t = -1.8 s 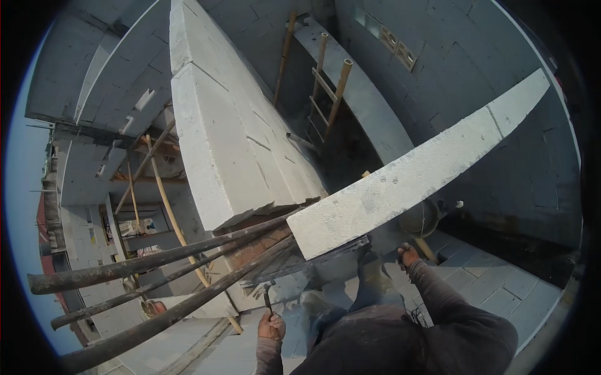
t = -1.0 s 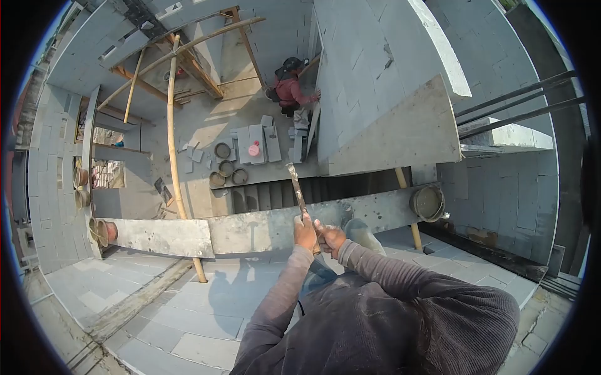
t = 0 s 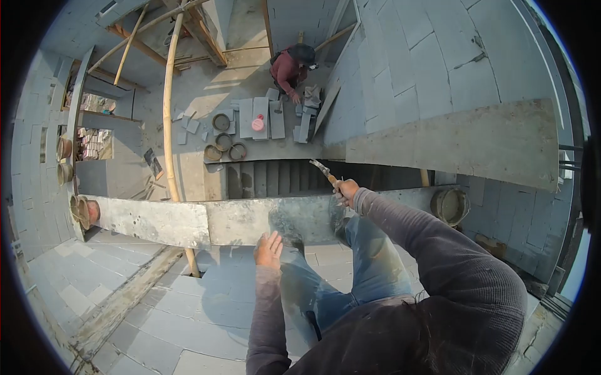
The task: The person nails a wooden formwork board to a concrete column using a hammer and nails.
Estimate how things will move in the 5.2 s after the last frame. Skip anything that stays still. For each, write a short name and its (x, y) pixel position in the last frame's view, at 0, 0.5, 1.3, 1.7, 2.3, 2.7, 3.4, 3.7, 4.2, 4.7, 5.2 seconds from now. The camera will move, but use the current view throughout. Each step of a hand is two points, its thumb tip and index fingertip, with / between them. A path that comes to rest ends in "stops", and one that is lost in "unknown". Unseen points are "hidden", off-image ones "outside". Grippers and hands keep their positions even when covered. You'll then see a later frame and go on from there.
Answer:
claw hammer: (329, 175) (311, 143) (317, 134) (318, 131) (314, 132) (316, 130) (318, 126) (319, 128) stops
left hand: (262, 236)/(267, 232) (230, 180)/(232, 173) (241, 184)/(230, 178) (241, 187)/(228, 180) (291, 206)/(281, 189) (297, 208)/(290, 189) stops
right hand: (333, 184)/(336, 190) (314, 142)/(316, 145) (317, 131)/(318, 131) (319, 127)/(318, 128) (320, 122)/(321, 123) stops

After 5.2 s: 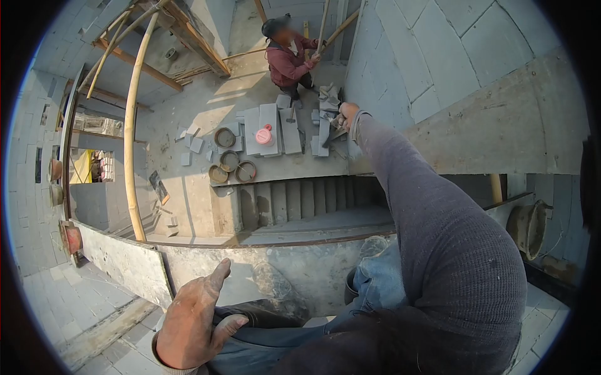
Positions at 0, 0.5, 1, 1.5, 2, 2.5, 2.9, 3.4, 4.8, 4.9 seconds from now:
claw hammer: (336, 119) (338, 119) (338, 120) (337, 120) (335, 119) (331, 118) (329, 89) (329, 89) hidden hidden
left hand: (245, 322)/(222, 262) (246, 324)/(222, 263) (242, 326)/(220, 267) (244, 326)/(217, 267) (244, 325)/(219, 266) (240, 323)/(211, 264) (243, 316)/(216, 257) (246, 311)/(222, 243) (239, 294)/(209, 240) (251, 286)/(230, 231)
right hand: (340, 109)/(339, 114) (341, 109)/(339, 114) (343, 108)/(342, 114) (343, 108)/(342, 114) (342, 108)/(341, 114) (337, 113)/(336, 116) (335, 96)/(331, 105) (365, 90)/(344, 103) (332, 96)/(341, 110) (326, 103)/(335, 110)

